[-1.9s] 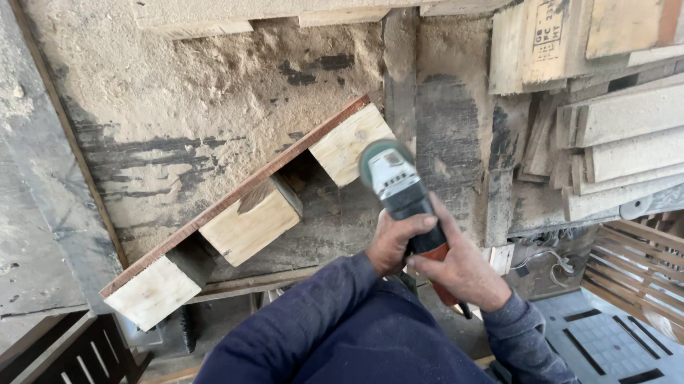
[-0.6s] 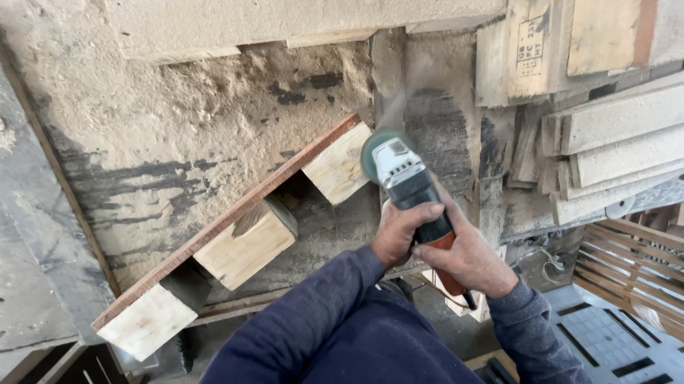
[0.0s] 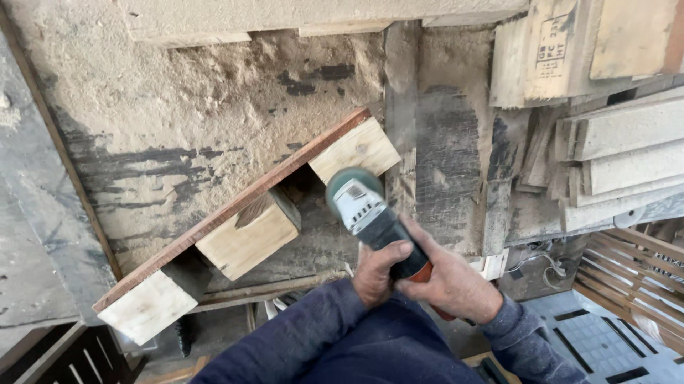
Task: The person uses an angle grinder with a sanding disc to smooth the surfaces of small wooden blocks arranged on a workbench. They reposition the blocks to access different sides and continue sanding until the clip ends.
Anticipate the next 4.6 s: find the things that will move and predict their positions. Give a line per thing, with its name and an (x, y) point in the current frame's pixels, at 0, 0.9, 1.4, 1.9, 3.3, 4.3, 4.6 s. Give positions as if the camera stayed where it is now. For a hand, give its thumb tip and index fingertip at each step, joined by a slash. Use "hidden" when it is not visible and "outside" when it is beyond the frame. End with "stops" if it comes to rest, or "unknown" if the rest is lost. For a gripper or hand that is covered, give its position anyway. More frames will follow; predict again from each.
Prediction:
orange and black angle grinder: (383, 233) (394, 199) (406, 232) (411, 224) (364, 279) (328, 258) (341, 264)
wooden plank with three attached blocks: (246, 233) (246, 233) (246, 233) (246, 233) (246, 233) (246, 233) (246, 217)
left hand: (408, 244)/(407, 224) (418, 210)/(417, 198) (430, 243)/(429, 230) (435, 244)/(437, 231) (378, 352)/(359, 260) (254, 270)/(259, 264) (284, 180)/(265, 161)
right hand: (401, 288)/(404, 209) (402, 261)/(412, 186) (409, 290)/(423, 217) (421, 287)/(437, 215) (349, 304)/(361, 261) (310, 281)/(329, 239) (320, 286)/(342, 249)

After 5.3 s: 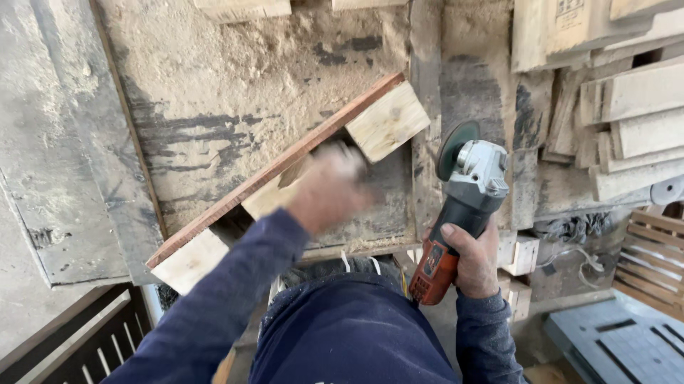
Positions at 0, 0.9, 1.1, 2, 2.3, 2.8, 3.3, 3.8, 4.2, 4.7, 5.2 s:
orange and black angle grinder: (463, 212) (477, 179) (470, 177) (466, 192) (471, 200) (487, 206) (498, 186) (476, 176) (446, 191) (436, 223) (453, 233)
wooden plank with three attached blocks: (286, 187) (286, 187) (286, 187) (297, 199) (303, 181) (271, 176) (216, 104) (290, 131) (283, 130) (282, 118) (281, 143)
left hand: (378, 194)/(356, 173) (435, 282)/(438, 250) (436, 281)/(430, 245) (336, 164)/(320, 146) (328, 137)/(324, 134) (268, 123)/(259, 128) (182, 160)/(168, 144) (274, 173)/(278, 183) (306, 164)/(258, 96) (305, 154)/(260, 75) (305, 177)/(255, 108)
right hand: (448, 226)/(452, 205) (473, 194)/(456, 184) (469, 193)/(448, 187) (459, 203)/(445, 193) (458, 216)/(455, 197) (479, 220)/(465, 204) (488, 203)/(471, 186) (470, 195)/(463, 168) (436, 209)/(431, 192) (422, 238)/(420, 219) (439, 245)/(436, 226)

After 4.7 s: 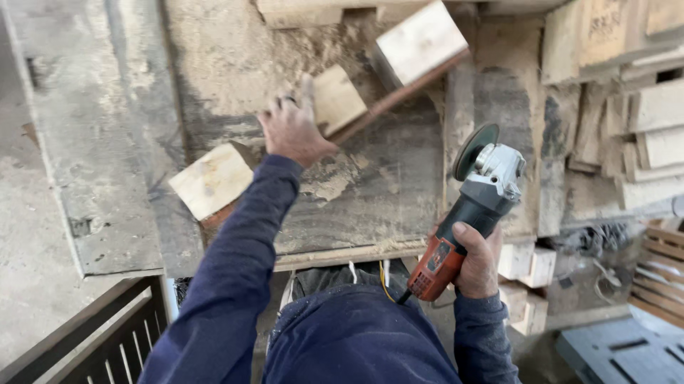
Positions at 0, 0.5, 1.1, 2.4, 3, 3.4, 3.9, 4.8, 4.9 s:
orange and black angle grinder: (471, 213) (486, 224) (468, 216) (379, 170) (331, 201) (295, 261) (278, 268) (336, 229) (339, 222)
wooden plank with three attached blocks: (324, 114) (319, 138) (326, 131) (322, 136) stops
left hand: (337, 153)/(303, 76) (334, 175)/(295, 106) (334, 172)/(311, 101) (416, 254)/(406, 234) (374, 285)/(343, 258) (302, 273)/(309, 247) (287, 263)/(290, 246) (351, 227)/(349, 211) (357, 223)/(356, 208)
right hand: (460, 226)/(454, 212) (474, 234)/(467, 220) (456, 232)/(449, 218) (374, 189)/(369, 170) (323, 223)/(324, 186) (303, 294)/(296, 248) (292, 291)/(281, 249) (348, 253)/(342, 215) (352, 247)/(348, 211)

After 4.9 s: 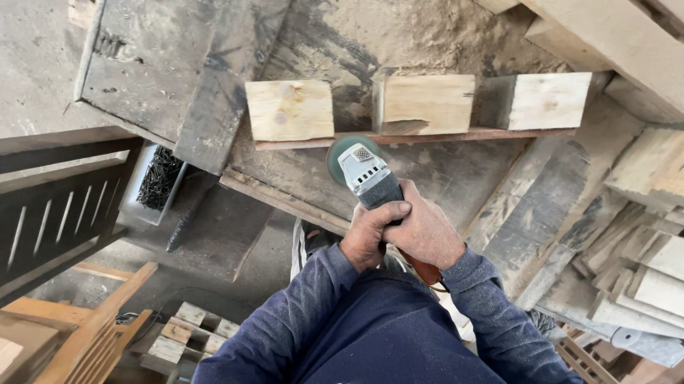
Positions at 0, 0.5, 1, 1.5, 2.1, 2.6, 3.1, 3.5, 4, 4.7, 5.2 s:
orange and black angle grinder: (384, 196) (422, 207) (458, 212) (492, 205) (523, 202) (552, 210) (560, 216) (504, 213) (402, 197) (405, 200) (421, 189)
left hand: (404, 209)/(404, 193) (443, 218)/(441, 203) (479, 223)/(476, 211) (513, 220)/(508, 209) (548, 219)/(540, 208) (577, 224)/(568, 214) (587, 234)/(580, 228) (527, 234)/(522, 218) (428, 205)/(430, 195) (430, 210)/(436, 203) (435, 210)/(439, 208)
right hand: (384, 227)/(396, 191) (420, 234)/(433, 200) (457, 242)/(467, 211) (487, 233)/(498, 206) (522, 227)/(532, 197) (547, 230)/(560, 212) (555, 238)/(571, 210) (500, 241)/(515, 211) (405, 232)/(420, 197) (405, 231)/(424, 209) (406, 224)/(428, 210)

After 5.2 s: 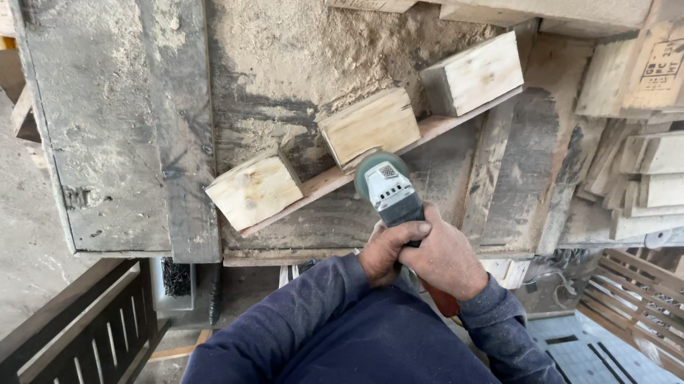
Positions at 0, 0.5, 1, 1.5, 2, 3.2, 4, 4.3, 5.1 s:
orange and black angle grinder: (403, 214) (403, 215) (397, 216) (392, 221) (388, 227) (471, 219) (548, 255) (539, 261) (535, 276)
wooden plank with three attached blocks: (370, 130) (370, 130) (370, 130) (370, 130) (370, 130) (370, 130) (370, 130) (393, 118) (434, 167)
left hand: (423, 234)/(427, 224) (424, 231)/(429, 219) (419, 239)/(421, 224) (414, 237)/(415, 223) (409, 240)/(410, 225) (430, 310)/(421, 242) (472, 324)/(482, 282) (423, 135)/(406, 75) (416, 187)/(419, 110)
right hand: (404, 253)/(418, 227) (403, 252)/(416, 233) (399, 253)/(412, 222) (395, 252)/(409, 219) (392, 257)/(402, 220) (455, 233)/(469, 209) (548, 273)/(538, 248) (532, 276)/(518, 253) (526, 288)/(517, 265)

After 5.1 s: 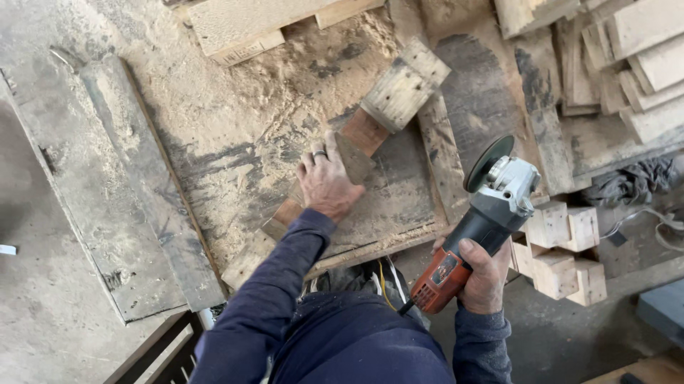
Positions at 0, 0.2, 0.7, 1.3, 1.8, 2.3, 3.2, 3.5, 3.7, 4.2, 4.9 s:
orange and black angle grinder: (481, 227) (509, 242) (587, 310) (579, 320) (542, 310) (539, 292) (510, 304) (503, 303) (501, 301) (492, 294) (493, 308)
wooden plank with three attached blocks: (330, 171) (354, 172) (426, 169) (483, 205) (628, 262) (628, 262) (578, 242) (569, 233) (580, 235) stops
left hand: (364, 186)/(323, 125) (368, 197)/(344, 128) (382, 196)/(427, 148) (432, 248)/(474, 219) (461, 308)/(507, 252) (482, 342)/(507, 334) (523, 217)/(496, 209) (518, 214)/(488, 213) (522, 214)/(495, 215) stops
right hand: (466, 244)/(468, 222) (493, 262)/(489, 240) (575, 324)/(564, 299) (570, 331)/(570, 309) (539, 316)/(530, 302) (535, 292)/(519, 284) (512, 313)/(499, 293) (506, 311)/(490, 292) (502, 308)/(488, 291) (494, 301)/(480, 287) (494, 315)/(480, 297)

